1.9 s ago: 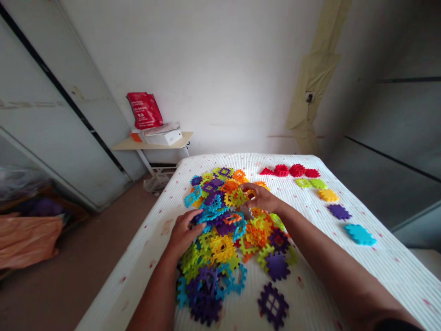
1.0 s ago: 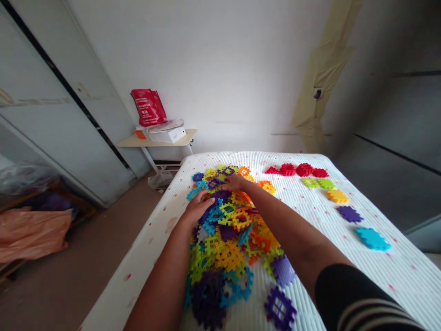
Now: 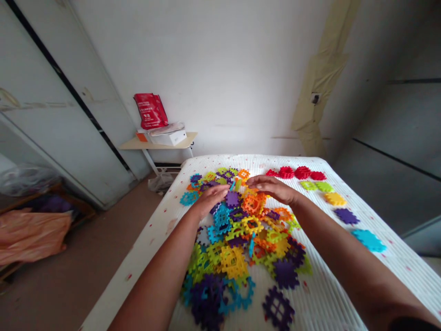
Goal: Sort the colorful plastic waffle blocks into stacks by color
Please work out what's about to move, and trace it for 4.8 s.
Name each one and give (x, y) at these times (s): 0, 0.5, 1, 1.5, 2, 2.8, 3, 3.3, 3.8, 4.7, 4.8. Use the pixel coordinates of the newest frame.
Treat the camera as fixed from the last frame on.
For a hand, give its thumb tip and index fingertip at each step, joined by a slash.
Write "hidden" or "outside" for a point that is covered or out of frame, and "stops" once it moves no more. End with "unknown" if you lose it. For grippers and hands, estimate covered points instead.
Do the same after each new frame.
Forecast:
pile of mixed-color waffle blocks: (236, 234) (233, 233) (232, 232) (234, 234) (232, 231) (234, 229) (234, 228) (234, 229) (233, 229) stops
purple four-pane window block: (278, 308) (278, 308) (267, 277) (270, 281) (280, 282) (279, 280) (270, 280) (270, 283) (281, 283) (281, 289) (281, 289)
left hand: (229, 192)/(230, 186) (198, 300)/(203, 253) (205, 296)/(217, 267) (207, 304)/(212, 276) (207, 299)/(216, 271) (224, 320)/(227, 270) (221, 303)/(224, 264) (218, 303)/(224, 268) (215, 298)/(220, 270) (219, 303)/(223, 269) (219, 301)/(224, 269)
right hand: (256, 188)/(248, 184) (291, 284)/(271, 240) (260, 238)/(253, 212) (257, 215)/(252, 207) (249, 249)/(245, 242) (282, 285)/(274, 240) (274, 283)/(267, 244) (263, 271)/(255, 251) (256, 254)/(254, 248) (246, 241)/(245, 242) (247, 240)/(245, 241)

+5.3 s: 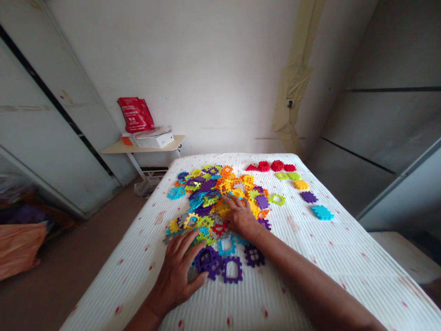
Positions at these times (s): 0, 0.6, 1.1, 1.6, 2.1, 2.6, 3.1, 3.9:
red waffle block: (220, 228) (228, 204) (226, 201) (221, 201) (218, 211) (232, 180) (258, 163) (260, 165)
left hand: (203, 271)/(206, 244) (196, 244)/(200, 237) (225, 205)/(223, 205) (217, 204)/(216, 207) (218, 208)/(218, 212) (215, 203)/(215, 201) (209, 202)/(209, 202) (209, 203)/(209, 204)
right hand: (227, 221)/(227, 223) (237, 203)/(234, 207) (235, 209)/(233, 209) (228, 218)/(224, 215) (229, 212)/(225, 213) (240, 184)/(238, 184) (256, 163)/(254, 162) (256, 165)/(255, 168)

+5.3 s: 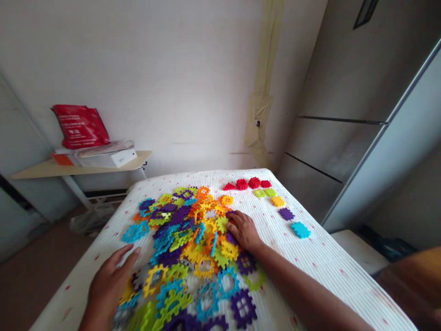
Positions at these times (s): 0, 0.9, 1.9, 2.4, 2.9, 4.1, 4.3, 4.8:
pile of mixed-color waffle blocks: (189, 253) (186, 252) (183, 259) (182, 261) (183, 264) (190, 263) stops
left hand: (139, 248)/(134, 247) (141, 248)/(140, 245) (145, 249)/(144, 246) (145, 250)/(145, 247) (148, 250)/(147, 247) (166, 244)/(168, 238) (206, 249)/(215, 243) (207, 248)/(213, 254)
right hand: (229, 224)/(229, 216) (218, 242)/(223, 227) (213, 262)/(214, 250) (207, 275)/(212, 267) (208, 277)/(212, 274) (242, 221)/(239, 228) stops

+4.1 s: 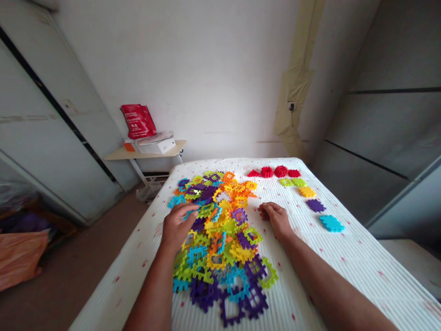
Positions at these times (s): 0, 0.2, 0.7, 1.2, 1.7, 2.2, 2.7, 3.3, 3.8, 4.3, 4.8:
solid lime green waffle block: hidden hidden hidden (240, 214) (244, 217) (242, 215) (239, 222) (299, 175) (298, 179) stops
left hand: (197, 211)/(199, 207) (228, 221)/(236, 218) (229, 220)/(234, 226) (228, 214)/(230, 216) (233, 219)/(239, 223) (231, 214)/(228, 207) (234, 219)/(229, 206) (236, 221)/(235, 217) (236, 222)/(235, 221) stops
right hand: (263, 204)/(260, 210) (262, 205)/(259, 211) (262, 205)/(260, 211) (261, 205)/(258, 212) (249, 228)/(244, 215) (246, 227)/(245, 212) (237, 235)/(234, 214) (298, 182)/(294, 172) (297, 178)/(298, 176) (296, 180)/(297, 177) (296, 179)/(290, 172)

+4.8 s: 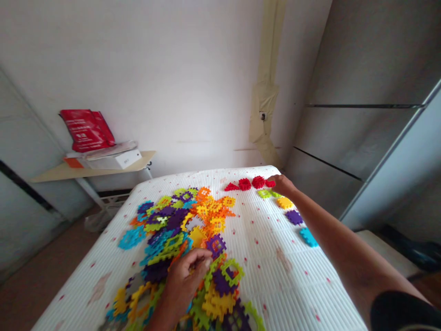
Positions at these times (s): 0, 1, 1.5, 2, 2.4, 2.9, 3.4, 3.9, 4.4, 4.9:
solid lime green waffle block: hidden hidden hidden hidden hidden (192, 233) (216, 259) (219, 261) (262, 196) (275, 188)
left hand: (209, 260)/(212, 259) (167, 201)/(165, 200) (178, 203)/(174, 199) (181, 204)/(177, 200) (177, 201)/(173, 199) (180, 240)/(180, 245) (203, 267)/(210, 272) (206, 271)/(213, 274) (208, 270)/(214, 265) (209, 270)/(214, 265)
right hand: (273, 190)/(266, 183) (239, 224)/(237, 229) (239, 225)/(236, 230) (239, 224)/(237, 229) (240, 223)/(237, 228) (241, 223)/(238, 228) (239, 232)/(235, 225) (222, 281)/(209, 252) (266, 205)/(256, 190) (275, 188)/(276, 185)

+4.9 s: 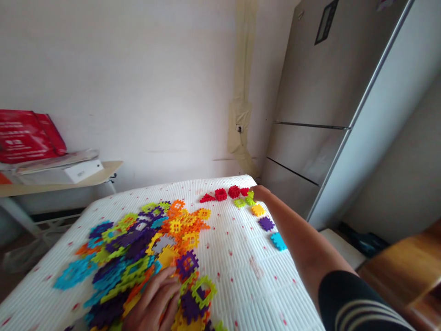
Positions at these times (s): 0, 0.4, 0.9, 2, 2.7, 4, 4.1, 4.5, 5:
lime green waffle block with window holes: hidden hidden hidden hidden hidden (168, 273) (168, 276) (168, 275) (229, 205)
left hand: (175, 294)/(183, 287) (174, 294)/(182, 290) (172, 295)/(180, 295) (141, 212)/(140, 209) (147, 220)/(145, 214) (158, 275)/(149, 249) (157, 275)/(148, 249) (159, 273)/(147, 248) (163, 275)/(157, 251)
right hand: (250, 196)/(251, 193) (249, 198)/(250, 195) (250, 201)/(251, 197) (217, 229)/(216, 232) (216, 228)/(216, 231) (191, 265)/(189, 247) (173, 295)/(168, 263) (166, 296)/(175, 270) (230, 213)/(231, 206)

